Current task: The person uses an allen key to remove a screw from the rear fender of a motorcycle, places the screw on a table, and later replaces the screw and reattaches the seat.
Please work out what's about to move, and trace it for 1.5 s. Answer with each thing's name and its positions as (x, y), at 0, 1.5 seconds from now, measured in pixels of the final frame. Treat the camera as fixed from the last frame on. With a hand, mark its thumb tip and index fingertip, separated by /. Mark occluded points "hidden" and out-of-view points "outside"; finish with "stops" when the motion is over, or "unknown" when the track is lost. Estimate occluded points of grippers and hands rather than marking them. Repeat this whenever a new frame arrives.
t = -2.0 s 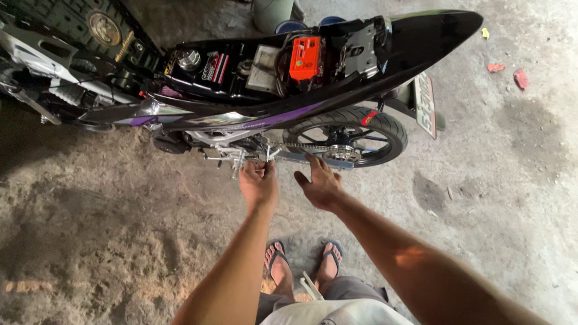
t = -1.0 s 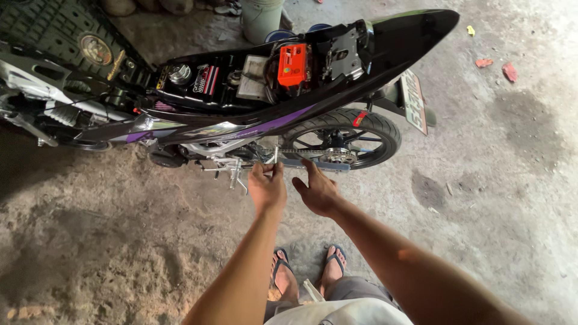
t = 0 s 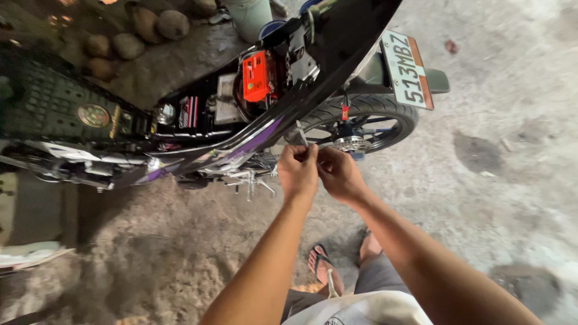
metal allen key: (303, 138) (312, 113)
small silver screw: (298, 125) (310, 105)
left hand: (315, 144)/(308, 152) (314, 113)/(312, 113)
right hand: (314, 163)/(316, 161) (320, 127)/(319, 125)

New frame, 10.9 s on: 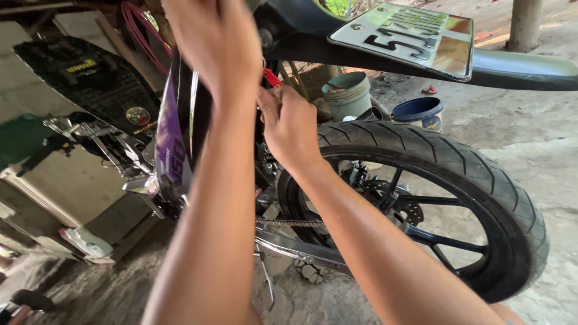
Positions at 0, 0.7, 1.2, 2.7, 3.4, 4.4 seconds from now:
metal allen key: hidden (244, 72) (246, 78) (259, 69) (270, 124) hidden
right hand: (259, 93)/(267, 107) (264, 83)/(267, 98) (279, 76)/(269, 105) (273, 95)/(280, 98) (272, 185)/(286, 172) unknown

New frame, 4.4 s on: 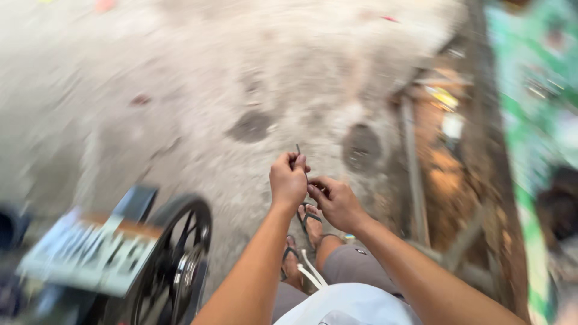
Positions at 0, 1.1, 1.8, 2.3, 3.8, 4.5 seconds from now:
metal allen key: (302, 162) outside outside outside outside outside
left hand: (301, 157)/(303, 162) outside outside outside outside outside
right hand: (309, 189)/(306, 187) outside outside outside outside outside

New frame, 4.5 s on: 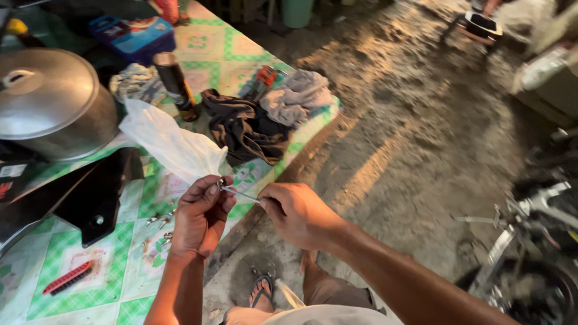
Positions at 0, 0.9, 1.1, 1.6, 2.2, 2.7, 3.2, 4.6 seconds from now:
metal allen key: (243, 195) (387, 304) outside outside outside outside outside outside
small silver screw: (221, 184) (365, 268) outside outside outside outside outside outside
left hand: (214, 187)/(215, 179) (357, 263)/(368, 262) outside outside outside outside outside outside
right hand: (262, 202)/(262, 199) outside outside outside outside outside outside outside

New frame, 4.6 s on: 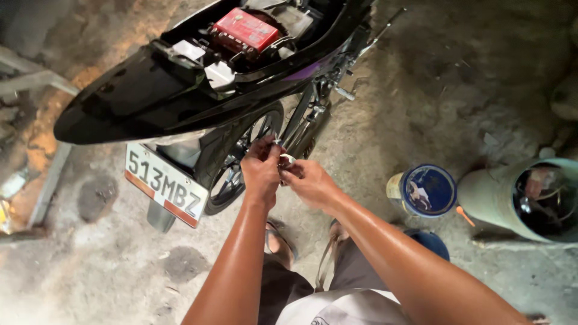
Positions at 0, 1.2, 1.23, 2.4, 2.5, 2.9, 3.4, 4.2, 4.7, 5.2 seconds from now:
metal allen key: (281, 153) (282, 35) (280, 34) hidden hidden hidden hidden hidden outside outside
small silver screw: (277, 142) (279, 23) (277, 20) outside outside outside outside outside outside outside
left hand: (276, 146)/(275, 138) (278, 29)/(276, 20) (277, 27)/(273, 17) outside outside outside outside outside stops
right hand: (283, 174)/(283, 176) (280, 54)/(282, 55) (278, 54)/(280, 54) (257, 12)/(257, 11) (257, 12)/(256, 11) (257, 15)/(252, 5) (257, 16)/outside outside outside outside

